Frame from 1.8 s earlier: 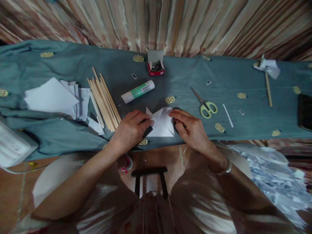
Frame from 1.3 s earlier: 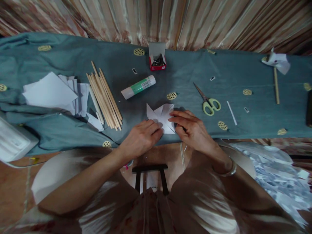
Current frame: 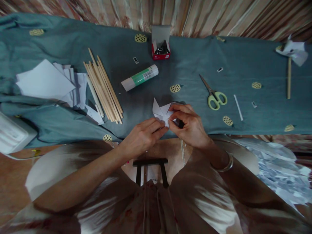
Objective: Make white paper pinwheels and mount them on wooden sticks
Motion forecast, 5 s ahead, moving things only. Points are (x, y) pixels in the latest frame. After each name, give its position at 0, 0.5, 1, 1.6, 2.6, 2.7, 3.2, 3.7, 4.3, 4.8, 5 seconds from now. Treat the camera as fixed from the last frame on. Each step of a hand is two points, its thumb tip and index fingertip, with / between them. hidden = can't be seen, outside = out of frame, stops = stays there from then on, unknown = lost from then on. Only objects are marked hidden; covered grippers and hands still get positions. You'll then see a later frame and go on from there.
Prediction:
left hand: (162, 134)/(168, 131) (162, 133)/(166, 130) (162, 133)/(166, 131) (163, 133)/(166, 131) (155, 122)/(159, 121) (154, 120)/(157, 118) (164, 130)/(164, 128) (164, 130)/(163, 128) (163, 133)/(164, 131) (166, 136)/(169, 132) (166, 135)/(168, 132)
right hand: (171, 120)/(169, 124) (171, 120)/(169, 122) (171, 119)/(168, 122) (171, 124)/(163, 121) (177, 112)/(171, 108) (177, 113)/(171, 110) (177, 115)/(171, 115) (180, 122)/(171, 117) (171, 123)/(170, 126) stops

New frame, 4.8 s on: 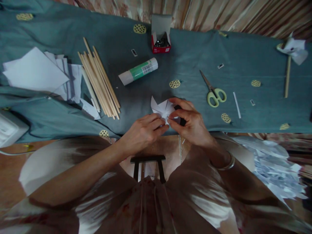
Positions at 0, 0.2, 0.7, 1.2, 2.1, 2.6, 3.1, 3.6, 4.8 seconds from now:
white paper pinwheel: (164, 112) (164, 112) (164, 112) (164, 111) (164, 111) (163, 111) (164, 112) (161, 114) (148, 91)
left hand: (164, 132)/(167, 129) (164, 131)/(166, 129) (165, 130)/(167, 128) (164, 130)/(167, 128) (165, 130)/(166, 128) (164, 130)/(165, 128) (163, 131)/(165, 127) (152, 109)/(155, 104) (154, 94)/(150, 95)
right hand: (170, 119)/(169, 121) (171, 119)/(168, 121) (171, 119)/(168, 120) (175, 121)/(166, 118) (173, 123)/(161, 120) (171, 122)/(161, 119) (173, 111)/(172, 104) (169, 115)/(168, 103) (162, 99)/(170, 75)

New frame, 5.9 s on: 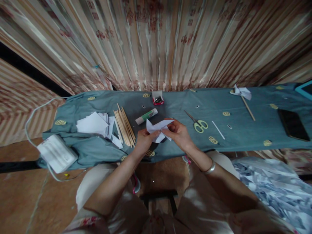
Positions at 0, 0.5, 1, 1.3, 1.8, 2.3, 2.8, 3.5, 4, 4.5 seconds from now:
white paper pinwheel: (159, 129) (161, 127) (161, 128) (161, 129) (163, 127) (165, 126) (166, 123) (152, 111) (136, 104) (137, 105)
left hand: (163, 131)/(159, 131) (164, 129)/(161, 129) (163, 128)/(160, 129) (164, 129)/(160, 128) (165, 127)/(162, 127) (169, 126)/(165, 126) (169, 126)/(166, 125) (155, 113)/(150, 113) (138, 104)/(136, 105) (138, 105)/(137, 105)
right hand: (161, 131)/(164, 122) (163, 128)/(165, 120) (162, 128)/(165, 120) (163, 129)/(164, 121) (165, 127)/(165, 120) (166, 126)/(167, 120) (168, 124)/(169, 119) (176, 115)/(173, 115) (160, 99)/(158, 101) (158, 99)/(156, 100)

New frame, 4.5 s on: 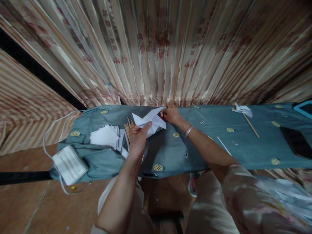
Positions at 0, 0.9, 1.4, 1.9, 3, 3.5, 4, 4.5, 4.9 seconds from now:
white paper pinwheel: (151, 122) (151, 121) (151, 121) (153, 121) (164, 127) (165, 127) (165, 127) (166, 126) (173, 131)
left hand: (153, 122)/(150, 122) (153, 122)/(150, 121) (153, 122)/(150, 121) (155, 122)/(152, 122) (166, 128)/(162, 128) (167, 128)/(164, 128) (167, 130)/(165, 130) (168, 129)/(166, 129) (176, 134)/(175, 135)
right hand: (165, 114)/(163, 115) (163, 115)/(162, 116) (164, 113)/(164, 116) (169, 123)/(170, 125) (175, 141)/(171, 141) (175, 138)/(172, 139) (174, 143)/(173, 144) (184, 133)/(183, 134) (178, 137)/(177, 137)

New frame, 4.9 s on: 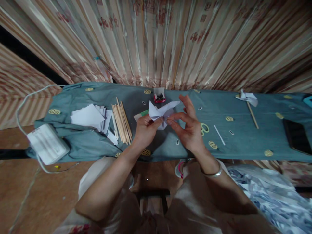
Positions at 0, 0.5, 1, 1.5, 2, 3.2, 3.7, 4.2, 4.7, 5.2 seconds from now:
white paper pinwheel: (163, 114) (164, 116) (164, 117) (165, 118) (165, 117) (168, 119) stops
right hand: (169, 121)/(167, 121) (168, 121)/(168, 121) (168, 122)/(167, 121) (168, 122)/(168, 121) (168, 121)/(168, 121) (169, 120)/(176, 104) (168, 120)/(175, 105) (168, 120)/(173, 107) stops

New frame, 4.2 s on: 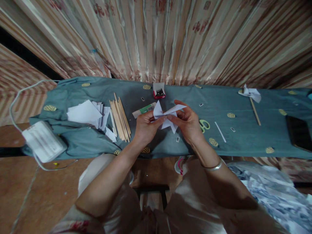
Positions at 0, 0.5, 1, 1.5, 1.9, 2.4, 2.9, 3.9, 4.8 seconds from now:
white paper pinwheel: (167, 115) (168, 115) (167, 115) (166, 115) (167, 115) (169, 115) (171, 115) (179, 116) (172, 152)
wooden stick: hidden hidden hidden hidden hidden hidden hidden (122, 114) (158, 155)
left hand: (170, 117)/(166, 117) (170, 118)/(167, 116) (168, 117)/(166, 115) (168, 117)/(165, 116) (169, 118)/(165, 117) (145, 103)/(149, 106) (126, 116)/(124, 109) (123, 116)/(121, 109) (162, 158)/(160, 154)
right hand: (168, 116)/(173, 103) (169, 116)/(175, 103) (168, 117)/(174, 104) (167, 117)/(172, 104) (166, 117)/(172, 106) (170, 114)/(173, 108) (172, 115)/(174, 109) (180, 116)/(181, 110) (176, 154)/(177, 148)

